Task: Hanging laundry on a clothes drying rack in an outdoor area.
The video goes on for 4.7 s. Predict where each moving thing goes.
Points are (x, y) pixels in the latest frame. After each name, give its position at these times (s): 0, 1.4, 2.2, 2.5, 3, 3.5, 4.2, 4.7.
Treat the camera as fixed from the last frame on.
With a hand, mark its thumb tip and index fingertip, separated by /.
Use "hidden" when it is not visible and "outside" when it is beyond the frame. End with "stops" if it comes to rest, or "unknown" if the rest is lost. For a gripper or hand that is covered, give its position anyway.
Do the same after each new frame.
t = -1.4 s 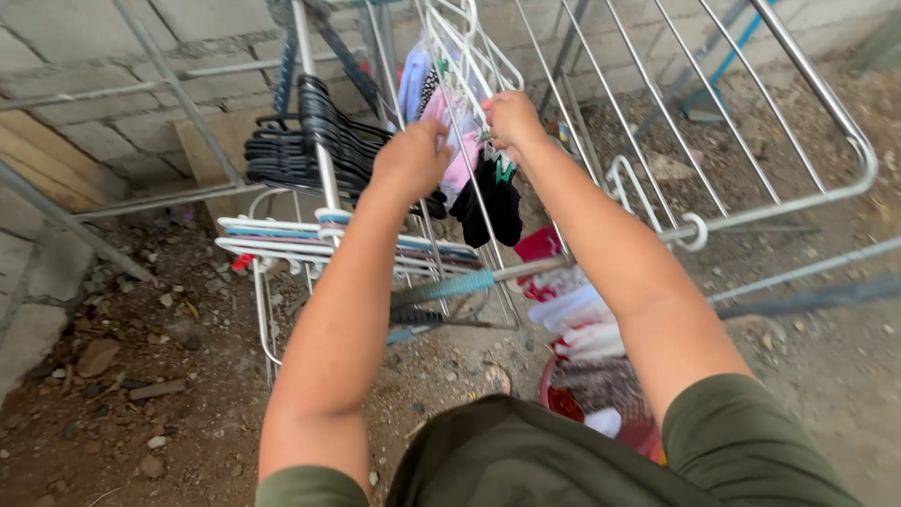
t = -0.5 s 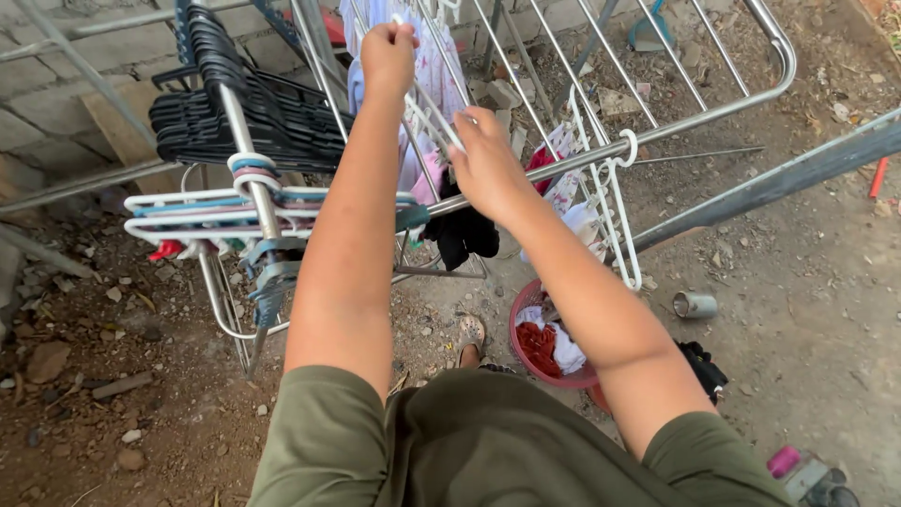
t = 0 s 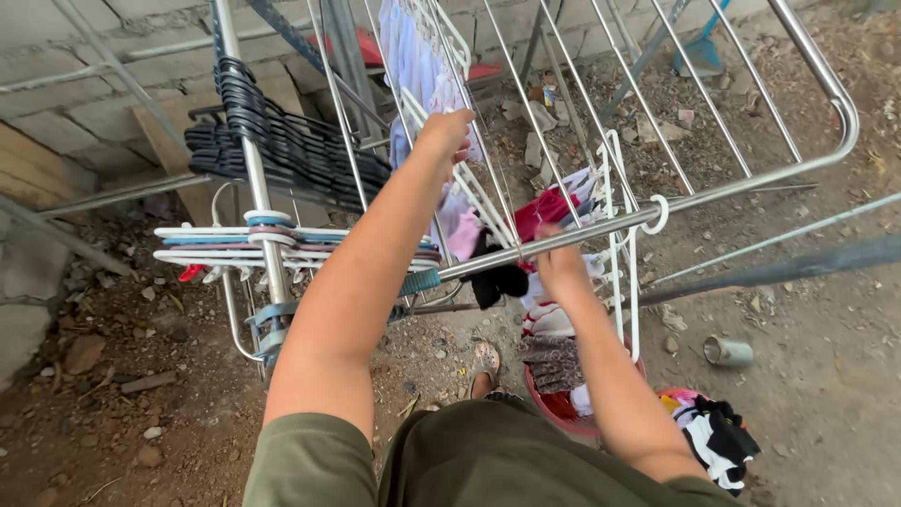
white clip hanger with small garments: (465, 180) (549, 279) (566, 254) (568, 240) (579, 244) (551, 193) stops
light blue socks: (488, 198) (488, 198) (488, 198) (488, 198) (493, 209) (478, 186) (464, 190) (458, 207)
left hand: (470, 115)/(464, 123) (533, 262)/(537, 249) (533, 287)/(520, 259) (527, 285)/(518, 266) (489, 234)/(482, 232) (490, 210)/(486, 179) (473, 216)/(476, 218) (465, 234)/(461, 228)
right hand: (538, 241)/(541, 230) (568, 294)/(565, 272) (570, 249)/(565, 230) (576, 263)/(577, 231) (597, 276)/(604, 247) (526, 288)/(525, 277) (464, 201)/(471, 183) (468, 185)/(472, 170)

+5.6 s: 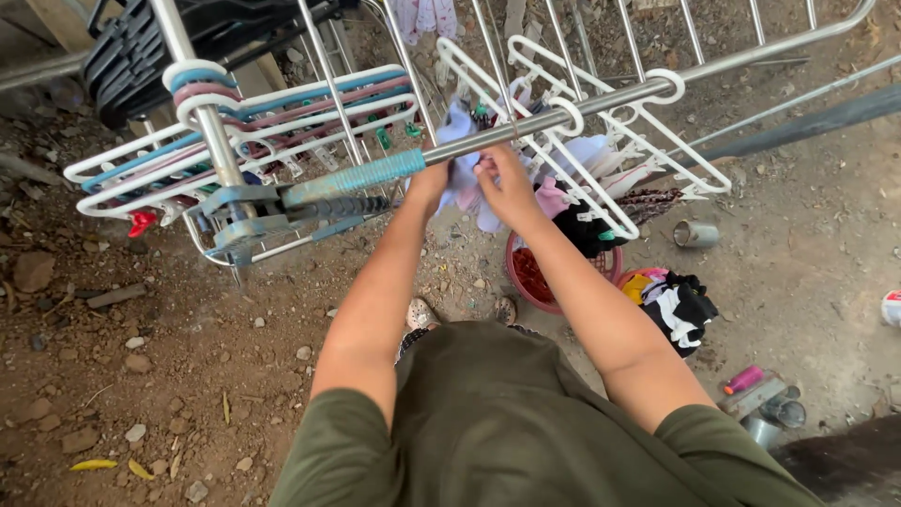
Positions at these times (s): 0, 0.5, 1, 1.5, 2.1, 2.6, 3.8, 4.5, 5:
light blue socks: (453, 141) (450, 125) (445, 121) (492, 217) (526, 225) (522, 263) (496, 271) (489, 330) (545, 336)
left hand: (449, 148)/(449, 138) (426, 130)/(421, 114) (436, 127)/(426, 107) (467, 199)/(460, 186) (481, 214)/(489, 197) (487, 222)/(502, 208) (457, 259)/(458, 243) (446, 278)/(471, 285) (446, 258)/(458, 252)
right hand: (477, 170)/(478, 149) (490, 181)/(498, 147) (489, 185)/(495, 152) (495, 228)/(505, 189) (565, 193)/(560, 193) (536, 297)/(526, 289) (554, 268)/(551, 255) (533, 335)/(536, 265) (592, 322)/(593, 304)

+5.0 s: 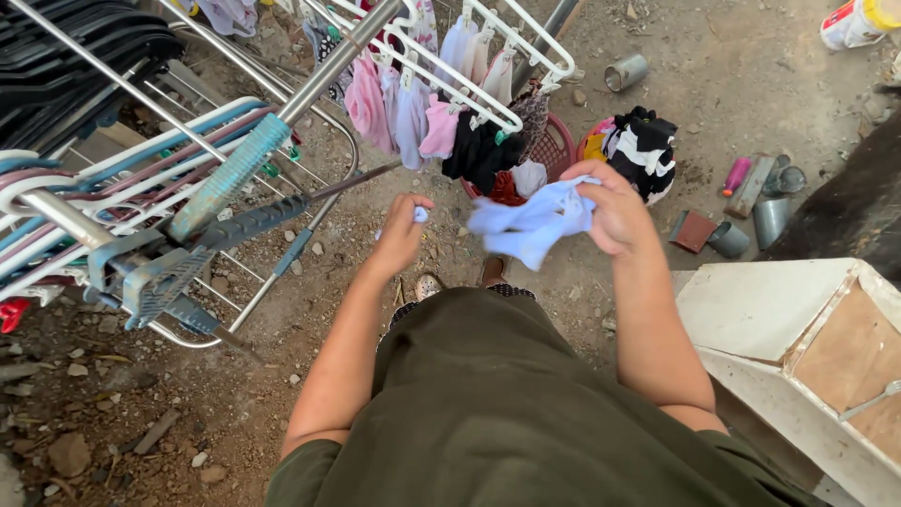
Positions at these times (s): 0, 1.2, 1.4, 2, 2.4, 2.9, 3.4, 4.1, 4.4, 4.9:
light blue socks: (535, 221) (524, 216) (503, 209) (647, 186) (672, 101) (598, 153) (639, 90) stops
black ankle sock: hidden hidden hidden (673, 130) (673, 130) (673, 130) (673, 130) (633, 153) (599, 149) (603, 153)
white ankle sock: hidden hidden hidden (649, 155) (649, 155) (649, 155) (649, 155) (649, 155) (660, 150) (696, 154)
left hand: (421, 216)/(428, 204) (450, 206)/(448, 219) (499, 214)/(492, 232) (569, 208)/(566, 225) (577, 212)/(573, 222) (586, 205)/(581, 212) (589, 190)/(586, 197) (644, 107)/(661, 123) (627, 125)/(623, 126) (613, 128)/(610, 111)
right hand: (574, 190)/(567, 174) (528, 214)/(525, 190) (536, 208)/(538, 187) (617, 210)/(621, 189) (647, 144)/(647, 127) (601, 201)/(596, 194) (677, 137)/(678, 143) (680, 138)/(688, 141) (675, 133)/(680, 142) (738, 128)/(739, 126)

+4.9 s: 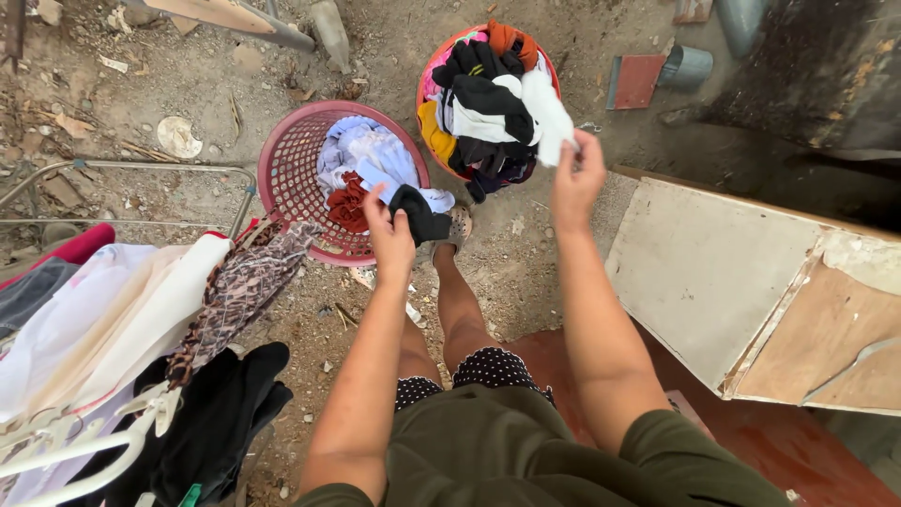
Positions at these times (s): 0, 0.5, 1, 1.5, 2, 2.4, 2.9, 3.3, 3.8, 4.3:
black ankle sock: (420, 214) (440, 204) (417, 225) (392, 249) (384, 284) (377, 317) (367, 367) (389, 333) (405, 286) (409, 262)
white ankle sock: (546, 115) (449, 218) (417, 243) (425, 233) (404, 225) (404, 251) (396, 271) (390, 269) (403, 247) (406, 236)
black ankle sock: (489, 99) (489, 99) (477, 89) (490, 266) outside outside outside outside (394, 330) (393, 273)
left hand: (403, 211)/(385, 189) (454, 225)/(448, 202) (402, 230)/(409, 226) (421, 241)/(423, 235) (369, 319)/(379, 311) (358, 410)/(371, 400) outside/(351, 489) (376, 383)/(373, 381) (384, 301)/(395, 297) (396, 272)/(398, 260)
right hand: (560, 144)/(561, 138) (468, 196)/(460, 202) (498, 98)/(501, 93) (502, 211)/(506, 162) (449, 386)/(440, 360) (400, 457)/(394, 448) (400, 444)/(400, 429) (411, 356)/(413, 347) (496, 150)/(496, 157) (509, 121)/(509, 114)

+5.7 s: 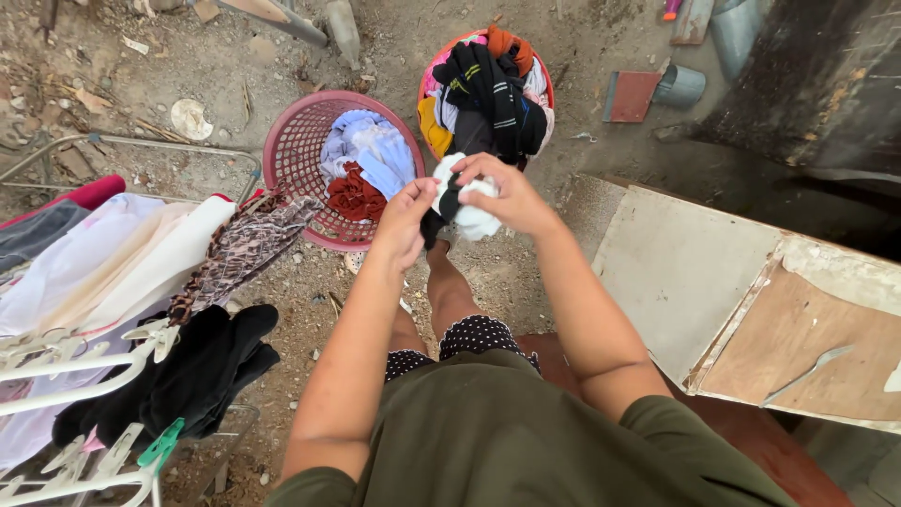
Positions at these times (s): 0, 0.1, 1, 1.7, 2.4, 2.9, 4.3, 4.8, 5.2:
black ankle sock: (434, 220) (431, 222) (530, 107) hidden hidden hidden hidden hidden hidden
white ankle sock: (446, 176) (444, 184) (414, 186) (403, 229) outside outside outside outside outside
black ankle sock: (450, 200) (460, 191) (540, 104) hidden hidden hidden hidden hidden hidden
white ankle sock: (477, 211) (484, 206) (504, 139) (478, 228) (220, 467) (182, 485) (75, 397) (190, 455) (176, 465)
left hand: (433, 186)/(441, 187) (426, 181)/(433, 180) (408, 198)/(409, 195) (392, 235)/(380, 221) outside outside outside outside outside
right hand: (463, 208)/(457, 185) (473, 193)/(472, 179) (522, 107)/(525, 111) (463, 230)/(450, 208) outside outside outside outside outside

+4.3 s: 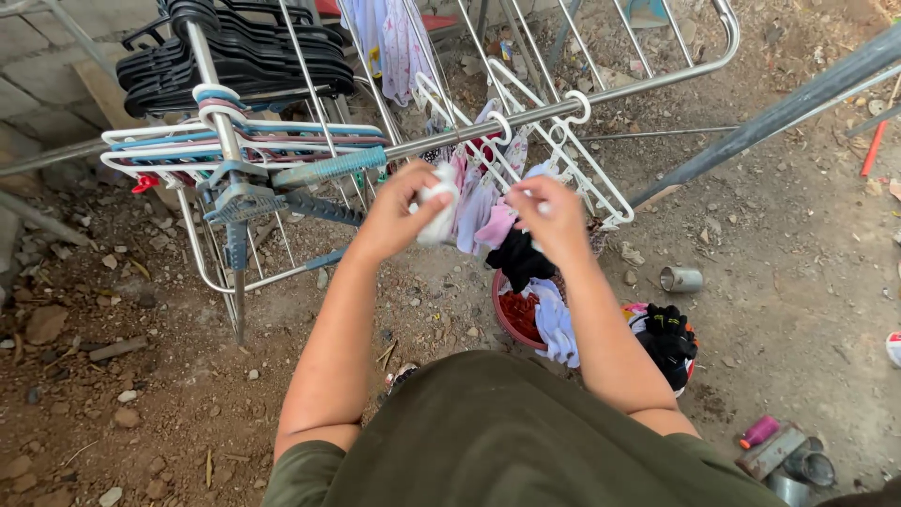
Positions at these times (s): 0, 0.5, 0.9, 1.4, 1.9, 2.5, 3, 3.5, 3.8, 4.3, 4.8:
white ankle sock: (438, 208) (457, 233) (466, 245) (458, 206) (479, 254) (496, 252) (469, 245) hidden hidden hidden hidden
white ankle sock: (541, 206) (517, 268) (508, 263) (496, 214) (485, 261) (501, 257) (473, 250) hidden hidden hidden hidden
left hand: (443, 195)/(437, 193) (460, 215)/(462, 200) (462, 223)/(465, 223) (500, 238)/(485, 206) (472, 219)/(470, 213) (487, 218)/(483, 202) (460, 216)/(454, 214) (436, 189)/(431, 180) (422, 175)/(419, 170) (404, 186)/(400, 179) (402, 180)/(398, 186)
right hand: (518, 190)/(526, 188) (477, 236)/(473, 231) (482, 227)/(484, 220) (523, 187)/(497, 178) (487, 227)/(485, 214) (505, 221)/(508, 211) (475, 217)/(469, 196) (438, 157)/(450, 118) (420, 139)/(416, 111) (441, 93)/(457, 108) (432, 113)/(432, 107)

